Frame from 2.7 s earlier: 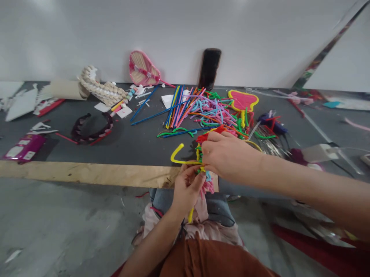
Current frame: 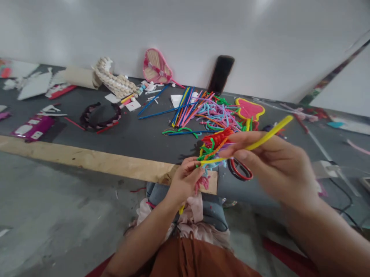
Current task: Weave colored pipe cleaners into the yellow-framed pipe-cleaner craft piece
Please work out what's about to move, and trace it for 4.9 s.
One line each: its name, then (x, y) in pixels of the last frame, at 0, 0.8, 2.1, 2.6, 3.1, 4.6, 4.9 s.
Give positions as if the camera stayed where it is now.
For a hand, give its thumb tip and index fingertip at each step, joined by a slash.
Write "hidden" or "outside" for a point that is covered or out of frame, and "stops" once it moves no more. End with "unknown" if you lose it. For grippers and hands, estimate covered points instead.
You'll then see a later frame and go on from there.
yellow-framed multicolored pipe-cleaner craft piece: (212, 153) (218, 153) (217, 152) (218, 152) (213, 157) (223, 167) (218, 164)
yellow pipe cleaner: (250, 147) (227, 189) (226, 183) (222, 185) (225, 179) (207, 152) (194, 163)
left hand: (206, 167)/(206, 167) (207, 176)/(213, 171) (210, 174)/(212, 168) (211, 176)/(213, 169) (212, 177)/(214, 171) (217, 177)/(217, 173) (216, 176)/(216, 172)
right hand: (233, 151)/(226, 142) (234, 168)/(232, 174) (241, 180)/(231, 179) (238, 179)/(222, 177) (214, 153)/(213, 154) (201, 149)/(199, 154) (210, 151)/(202, 152)

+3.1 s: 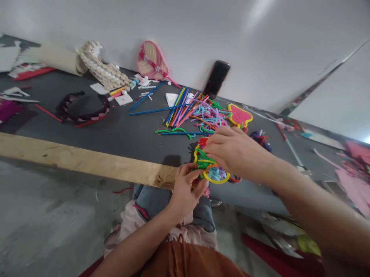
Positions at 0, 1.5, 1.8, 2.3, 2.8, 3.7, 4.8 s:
yellow-framed multicolored pipe-cleaner craft piece: (207, 160) (216, 170) (211, 167) (209, 162) (208, 164) (211, 158) (213, 157)
yellow pipe cleaner: (219, 182) (209, 156) (189, 165) (222, 181) (229, 172) hidden (250, 156)
left hand: (205, 179)/(207, 174) (210, 179)/(210, 176) (209, 179)/(210, 175) (210, 182)/(212, 178) (210, 180)/(212, 176) (207, 172)/(209, 176) (212, 167)/(206, 174)
right hand: (209, 156)/(208, 156) (204, 153)/(200, 158) (205, 154)/(198, 154) (212, 161)/(214, 168) (209, 164)/(209, 171) unknown

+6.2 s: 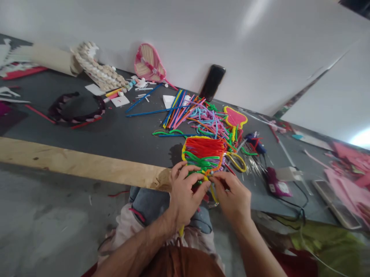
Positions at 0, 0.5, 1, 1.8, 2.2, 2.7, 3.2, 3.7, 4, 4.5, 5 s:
yellow-framed multicolored pipe-cleaner craft piece: (204, 158) (203, 158) (201, 160) (211, 182) (210, 177) (202, 153) (201, 153) (196, 154) (195, 154) (198, 155) (199, 157)
yellow pipe cleaner: (211, 189) (208, 191) (214, 196) (207, 182) (174, 153) (189, 151) (192, 153) (191, 157) (188, 157) (211, 170) (219, 175)
left hand: (206, 181)/(205, 180) (200, 176)/(199, 177) (202, 183)/(202, 183) (201, 182)/(203, 184) (202, 179)/(201, 184) (199, 170)/(197, 173) (196, 172)/(199, 173) (197, 173)/(199, 174) (197, 174)/(200, 174) (196, 175)/(197, 178) (202, 179)/(202, 184)
right hand: (214, 176)/(212, 177) (214, 188)/(214, 189) (205, 172)/(202, 171) (190, 155)/(187, 159) (181, 150)/(174, 148) (216, 175)/(204, 174) (209, 178)/(201, 171) (203, 184)/(199, 170) (201, 186)/(199, 171) (216, 178)/(209, 170) (201, 167)/(195, 165)

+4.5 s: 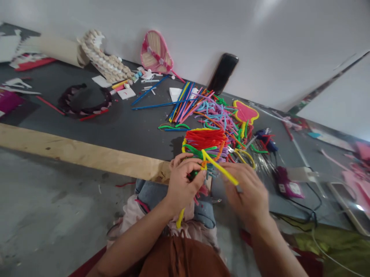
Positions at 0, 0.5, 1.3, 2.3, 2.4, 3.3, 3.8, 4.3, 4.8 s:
yellow-framed multicolored pipe-cleaner craft piece: (205, 150) (205, 153) (211, 149) (217, 158) (216, 157) (215, 151) (219, 145) (216, 150) (215, 157)
yellow pipe cleaner: (219, 167) (227, 173) (226, 150) (246, 164) (246, 163) (235, 139) (241, 152) (241, 172) (239, 178)
left hand: (202, 170)/(203, 174) (207, 175)/(207, 180) (207, 163)/(206, 167) (206, 160)/(203, 168) (207, 165)/(202, 169) (212, 175)/(206, 165) (218, 154)/(209, 166) (211, 163)/(209, 165) (204, 171)/(204, 176)
right hand: (223, 175)/(216, 167) (207, 163)/(201, 161) (209, 159)/(203, 170) (237, 167)/(229, 167) (237, 165)/(229, 165) (227, 149)/(220, 152) (237, 156)/(231, 156) (232, 176)/(231, 173) (231, 182)/(228, 177)

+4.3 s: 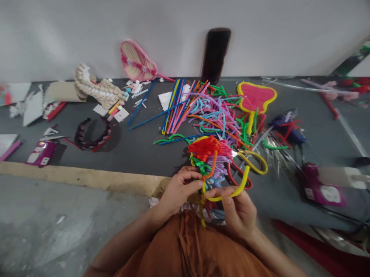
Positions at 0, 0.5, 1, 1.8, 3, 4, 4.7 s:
yellow-framed multicolored pipe-cleaner craft piece: (210, 163) (211, 169) (209, 158) (199, 155) stops
yellow pipe cleaner: (234, 194) (232, 200) (231, 179) (184, 155) (170, 158) (191, 155) (190, 151)
left hand: (203, 181)/(204, 181) (199, 188)/(200, 192) (199, 184)/(199, 179) (195, 185)/(196, 175) (186, 181)/(190, 181) (187, 180)/(188, 181) (183, 177)/(186, 175)
right hand: (224, 197)/(221, 196) (223, 203)/(219, 199) (220, 181)/(217, 181) (198, 181)/(190, 175) (196, 182)/(187, 176) (194, 180)/(190, 177) (193, 176)/(188, 173)

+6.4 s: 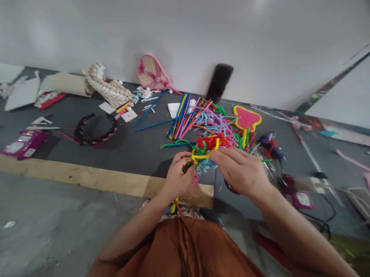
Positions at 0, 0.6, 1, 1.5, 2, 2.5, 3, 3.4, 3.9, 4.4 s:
yellow-framed multicolored pipe-cleaner craft piece: (207, 155) (216, 151) (216, 152) (214, 161) (228, 196) (228, 192) (234, 196) (232, 195) (231, 194) (229, 189)
yellow pipe cleaner: (207, 156) (197, 174) (199, 174) (206, 178) (212, 203) (213, 193) (216, 171) (218, 154) (221, 166) (231, 158)
left hand: (193, 165)/(196, 164) (195, 165)/(200, 161) (195, 165)/(200, 162) (194, 171)/(200, 170) (202, 188)/(210, 188) (201, 186)/(210, 185) (209, 186)/(212, 185) unknown
right hand: (218, 159)/(208, 158) (218, 185)/(207, 182) (219, 184)/(207, 182) (234, 159)/(221, 158) (219, 184)/(220, 190) (218, 173)/(218, 178) (214, 159)/(214, 164) (219, 142)/(221, 147) (220, 158)/(223, 164) (244, 139)/(240, 147)

